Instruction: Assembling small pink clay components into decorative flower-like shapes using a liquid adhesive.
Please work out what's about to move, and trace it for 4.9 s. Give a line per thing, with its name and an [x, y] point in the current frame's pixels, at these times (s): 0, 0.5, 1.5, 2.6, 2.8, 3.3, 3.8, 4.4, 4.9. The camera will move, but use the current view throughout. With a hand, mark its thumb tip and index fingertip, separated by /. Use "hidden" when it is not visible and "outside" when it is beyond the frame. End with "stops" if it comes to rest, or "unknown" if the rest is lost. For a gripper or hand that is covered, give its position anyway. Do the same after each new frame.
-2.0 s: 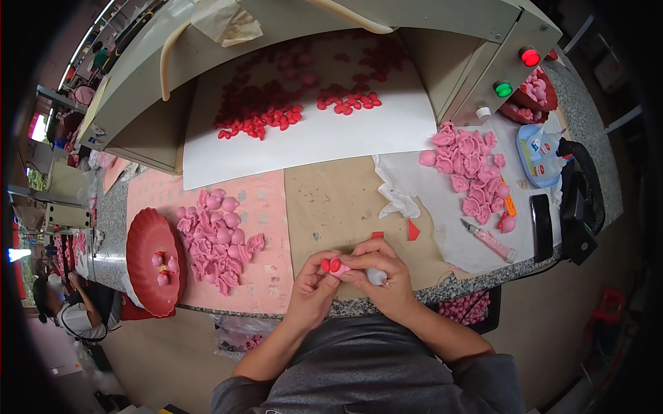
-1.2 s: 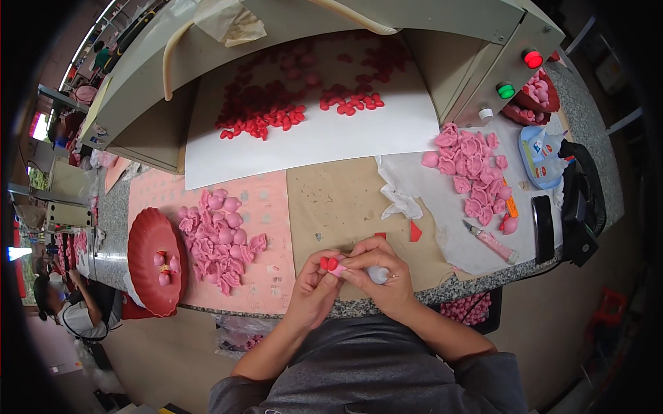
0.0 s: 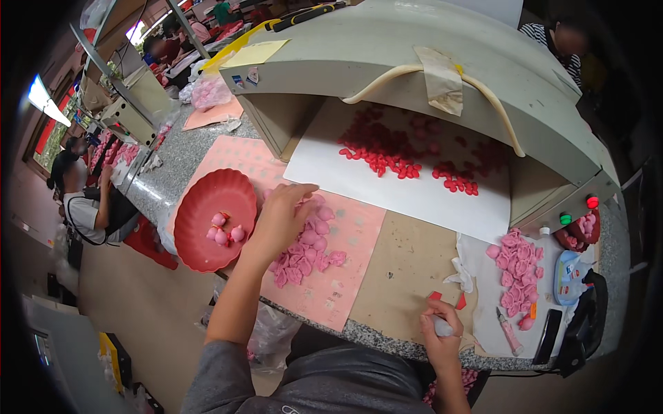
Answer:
small translucent glue bottle: [442, 327] [414, 317] [384, 185] [431, 312] [433, 309] [432, 325] [425, 328] [428, 325] [431, 322]
pink hollow shell piece: hidden hidden [328, 241] [391, 303] [394, 308] [392, 307] [398, 308] [404, 312] [405, 318]
small red feet piece: hidden hidden hidden [412, 301] [414, 297] [411, 309] [406, 312] [411, 314] [413, 316]
left hand: [314, 204]/[315, 189] [381, 176]/[383, 165] [321, 239]/[331, 227] [389, 305]/[397, 294] [391, 311]/[399, 301] [389, 310]/[395, 295] [394, 313]/[400, 299] [399, 314]/[407, 301] [404, 309]/[419, 309]
right hand: [423, 319]/[433, 304] [394, 309]/[394, 302] [384, 180]/[378, 169] [408, 307]/[416, 288] [410, 305]/[417, 287] [410, 322]/[414, 298] [404, 323]/[409, 301] [405, 322]/[406, 311] [408, 321]/[407, 317]

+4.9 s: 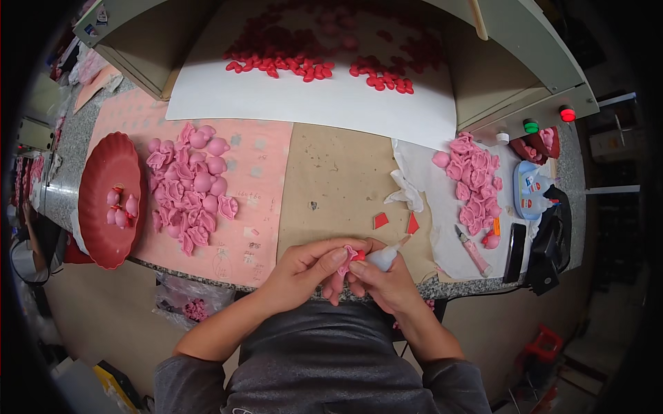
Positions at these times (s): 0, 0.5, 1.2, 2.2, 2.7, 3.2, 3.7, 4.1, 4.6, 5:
small translucent glue bottle: [382, 259] [378, 257] [371, 258] [400, 255] [385, 261] [381, 262] stops
pink hollow shell piece: [347, 260] [344, 253] [343, 247] [320, 254] stops
small red feet piece: [357, 256] [355, 253] [353, 251] [306, 255] [310, 252] stops
left hand: [342, 250]/[362, 244] [339, 257]/[356, 239] [323, 257]/[329, 221] [290, 249]/[323, 236] [299, 242]/[326, 235] [299, 243]/[328, 237] [300, 243]/[329, 237] [299, 240]/[330, 238] [300, 241]/[329, 238] [303, 246]/[327, 236]
right hand: [352, 262]/[350, 256] [349, 263]/[347, 254] [350, 251]/[339, 250] [409, 262]/[400, 243] [369, 271]/[391, 248] [359, 272]/[383, 250] [359, 276]/[384, 250] stops

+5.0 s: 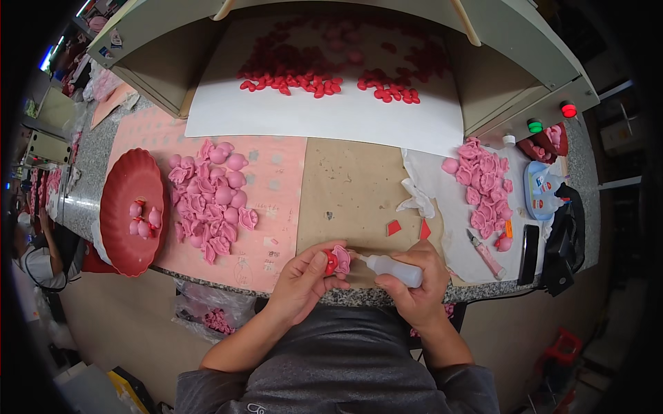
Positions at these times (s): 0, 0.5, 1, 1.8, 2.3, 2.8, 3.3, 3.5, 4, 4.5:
small translucent glue bottle: [395, 270] [398, 270] [400, 271] [400, 269] [397, 273] [396, 274] [392, 277] [391, 276] [471, 247] [461, 240]
pink hollow shell piece: [341, 259] [344, 253] [342, 250] hidden hidden [338, 245] stops
right hand: [374, 280]/[399, 258] [375, 279]/[402, 258] [374, 283]/[403, 257] [378, 280]/[405, 258] [374, 283]/[402, 260] [374, 285]/[398, 261] [369, 290]/[394, 263] [370, 288]/[393, 263] [453, 235]/[469, 228] [438, 235]/[442, 218]

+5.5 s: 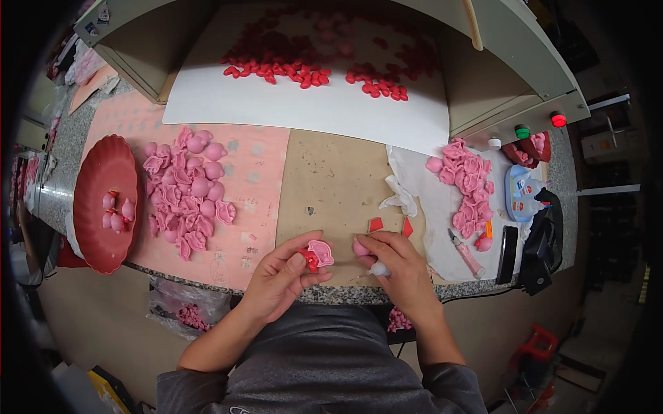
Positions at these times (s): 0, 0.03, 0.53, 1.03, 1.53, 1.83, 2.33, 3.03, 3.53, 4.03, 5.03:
small translucent glue bottle: [379, 269] [377, 269] [374, 282] [366, 289] [370, 275] [369, 279] [372, 268] [366, 268] [366, 263] [367, 270] [366, 272]
pink hollow shell piece: [320, 253] [319, 253] [329, 256] [328, 262] [334, 266] [333, 267] [330, 263] [328, 258] [330, 250] [329, 256] [328, 259]
small red feet piece: [310, 261] [309, 260] [319, 266] [319, 265] [321, 265] hidden hidden hidden [347, 252] [344, 257] [342, 258]
pink rounded shell piece: [360, 247] [360, 247] [338, 263] [333, 265] [338, 263] [335, 265] [331, 261] [329, 256] [332, 248] [330, 254] [328, 258]
left hand: [297, 254]/[316, 233] [297, 253]/[316, 234] [311, 262]/[327, 242] [323, 271]/[331, 245] [326, 276]/[330, 256] [322, 275]/[325, 257] [317, 274]/[320, 256] [319, 270]/[318, 247] [321, 263]/[324, 235] [322, 268]/[324, 245] [323, 268]/[324, 244]
right hand: [369, 262]/[367, 239] [370, 260]/[366, 239] [340, 280]/[343, 252] [337, 284]/[338, 259] [337, 280]/[341, 252] [336, 279]/[339, 254] [340, 275]/[342, 260] [332, 268]/[334, 243] [333, 267]/[342, 238] [336, 271]/[344, 243] [335, 273]/[343, 246]

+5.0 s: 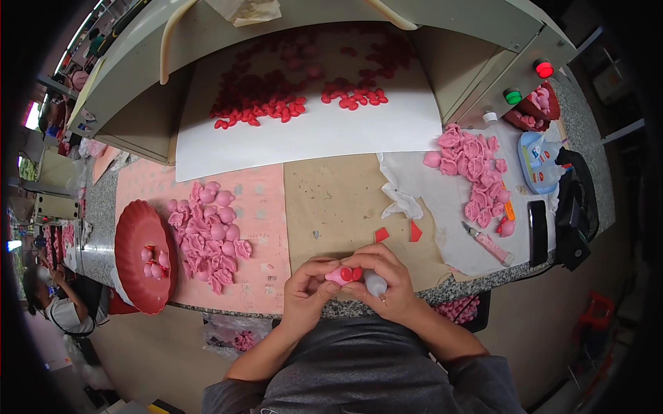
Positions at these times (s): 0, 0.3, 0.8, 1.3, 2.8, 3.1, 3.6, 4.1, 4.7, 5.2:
small translucent glue bottle: [375, 284] [377, 275] [375, 276] [380, 278] [386, 275] [396, 259] [390, 258] [388, 255] [400, 254] [392, 271]
pink hollow shell piece: [338, 276] [341, 267] [337, 265] [340, 269] [340, 269] [363, 251] [367, 245] [364, 244] [362, 242] [356, 246]
small red feet piece: [351, 273] [341, 268] [336, 265] [329, 267] [332, 267] [364, 241] [374, 236] [370, 234] [360, 233] [348, 235]
pink rounded shell piece: [338, 275] [341, 271] [338, 270] [342, 271] [341, 272] [363, 252] [367, 247] [365, 245] [363, 244] [358, 247]
left hand: [335, 286]/[332, 263] [336, 278]/[335, 256] [332, 278]/[332, 255] [337, 282]/[336, 255] [341, 280]/[338, 256] [360, 262]/[357, 237] [351, 253]/[353, 237] [350, 251]/[351, 235] [349, 250]/[346, 229] [344, 253]/[354, 224]
right hand: [346, 288]/[348, 263] [347, 280]/[349, 256] [346, 278]/[349, 257] [348, 282]/[349, 265] [353, 276]/[355, 267] [381, 251]/[375, 244] [384, 243]/[376, 238] [382, 240]/[378, 240] [381, 242]/[377, 232] [362, 261]/[367, 243]

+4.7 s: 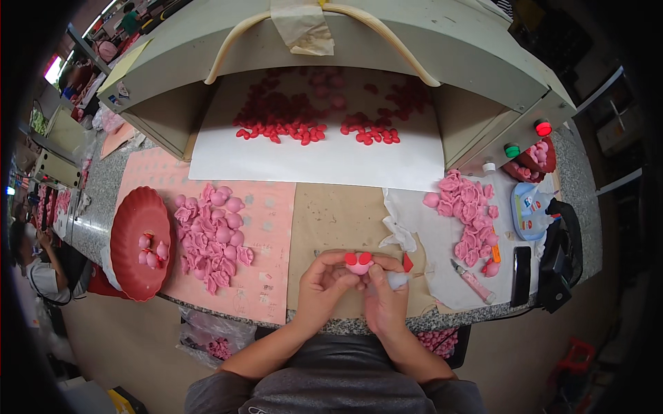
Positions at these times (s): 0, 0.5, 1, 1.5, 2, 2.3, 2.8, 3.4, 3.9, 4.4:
small translucent glue bottle: [393, 280] [383, 295] [383, 295] [374, 293] [375, 294] [379, 295] [375, 294] [337, 137] [357, 268] [373, 283]
pink hollow shell piece: [358, 266] [352, 269] [335, 265] [272, 261] [263, 265] [148, 247] [154, 234] stops
small red feet piece: [357, 258] [346, 258] [334, 250] [272, 248] [265, 251] [146, 239] [159, 229] stops
pink rounded shell piece: [358, 268] [354, 270] [335, 265] [272, 262] [263, 266] [148, 248] [154, 234] stops
pink hollow shell piece: hidden hidden hidden hidden hidden hidden hidden [290, 271] [290, 267] [310, 277]
small red feet piece: hidden hidden hidden hidden hidden hidden hidden hidden [322, 255] [347, 282]
left hand: [346, 271]/[347, 252] [342, 273]/[354, 248] [314, 261]/[334, 244] [250, 258]/[273, 244] [240, 258]/[259, 248] [149, 244]/[141, 233] [210, 227]/[207, 213] [277, 261]/[285, 253] [312, 262]/[311, 258] [311, 278]/[319, 254]
right hand: [377, 267]/[374, 258] [357, 283]/[364, 267] [355, 283]/[358, 269] [350, 284]/[350, 272] [351, 286]/[350, 275] [356, 287]/[355, 276] [353, 284]/[351, 271] [332, 141]/[333, 129] [328, 263]/[327, 250] [349, 288]/[345, 271]

